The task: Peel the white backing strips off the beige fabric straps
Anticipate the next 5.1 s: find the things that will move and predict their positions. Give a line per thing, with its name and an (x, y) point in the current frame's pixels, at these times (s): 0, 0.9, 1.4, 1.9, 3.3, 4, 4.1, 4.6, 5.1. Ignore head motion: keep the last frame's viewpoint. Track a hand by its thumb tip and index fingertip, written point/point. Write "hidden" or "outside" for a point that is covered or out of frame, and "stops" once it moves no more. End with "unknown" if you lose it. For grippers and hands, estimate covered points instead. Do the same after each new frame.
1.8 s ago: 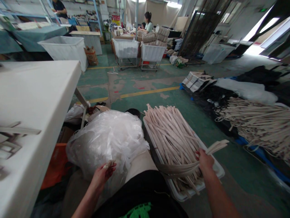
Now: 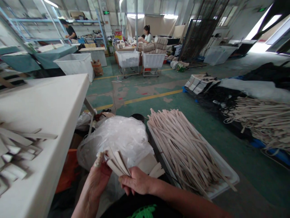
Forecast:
bunch of beige fabric straps: (123, 171) (117, 169) (105, 183) (107, 192) (110, 197) (118, 173) (113, 171) (109, 170) (111, 171)
translucent white backing strip: (103, 156) (90, 156) (75, 174) (55, 197) (77, 177) (73, 176) (78, 172) (79, 175) (84, 178)
left hand: (104, 151)/(106, 150) (99, 165)/(103, 162) unknown
right hand: (119, 180)/(124, 189) (112, 179)/(115, 179) (100, 197)/(107, 195) (107, 202)/(112, 201) (116, 199)/(118, 199) (107, 185)/(118, 187) (103, 181)/(116, 184) (97, 183)/(112, 184) (104, 181)/(116, 183)

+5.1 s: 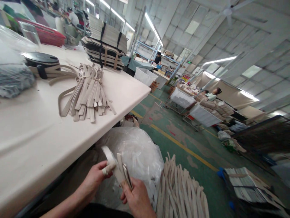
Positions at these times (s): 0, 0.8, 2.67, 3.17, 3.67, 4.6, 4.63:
bunch of beige fabric straps: (126, 177) (130, 184) (198, 194) (160, 159) (154, 164) (216, 209) (216, 213)
translucent white backing strip: (110, 159) (108, 158) (117, 163) hidden hidden hidden hidden
left hand: (116, 168)/(114, 170) (116, 167)/(114, 169) (122, 162)/(123, 163) (135, 183)/(134, 193) (146, 176)/(144, 178) unknown
right hand: (120, 180)/(120, 191) (124, 182)/(122, 196) (184, 194)/(175, 197) (152, 157)/(145, 154) (149, 162)/(145, 163) (229, 187)/(226, 190) (229, 187)/(226, 190)

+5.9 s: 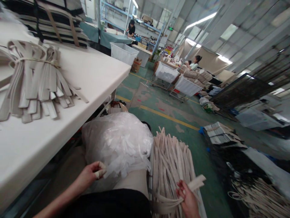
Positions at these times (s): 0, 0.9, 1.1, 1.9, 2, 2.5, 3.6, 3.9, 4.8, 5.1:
bunch of beige fabric straps: (180, 199) (130, 138) (131, 132) (137, 121) (138, 120) (124, 143) (112, 169) (112, 166) (123, 163) (123, 164)
translucent white backing strip: (110, 170) (114, 157) (114, 152) (120, 141) (116, 142) (97, 150) (96, 136) (100, 138) (99, 140) (98, 138)
left hand: (107, 170)/(103, 173) (113, 171)/(109, 173) (110, 169)/(107, 175) (103, 172)/(103, 178) (103, 174)/(102, 178) (100, 155)/(101, 161) (100, 143)/(103, 145) (105, 147)/(107, 150) (105, 150)/(107, 153) (108, 150)/(110, 154)
right hand: (177, 176)/(176, 178) (119, 134)/(118, 139) (121, 126)/(119, 130) unknown

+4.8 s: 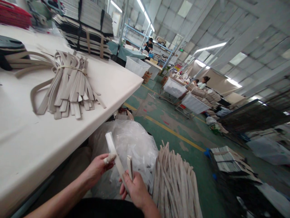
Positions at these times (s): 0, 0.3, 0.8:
left hand: (117, 156)/(116, 159) (119, 157)/(118, 160) (119, 158)/(119, 165)

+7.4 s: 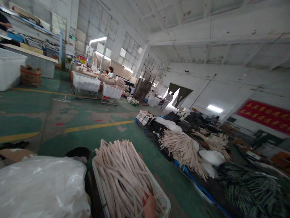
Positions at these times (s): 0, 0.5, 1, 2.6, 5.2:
bunch of beige fabric straps: (152, 200) (141, 211) (82, 195) outside hidden
right hand: (150, 188)/(148, 192) (142, 187)/(140, 193) (64, 203)/outside outside unknown

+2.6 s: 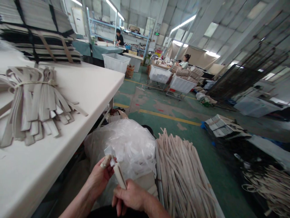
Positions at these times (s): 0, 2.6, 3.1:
bunch of beige fabric straps: (121, 179) hidden (127, 167)
translucent white backing strip: (110, 155) hidden (75, 152)

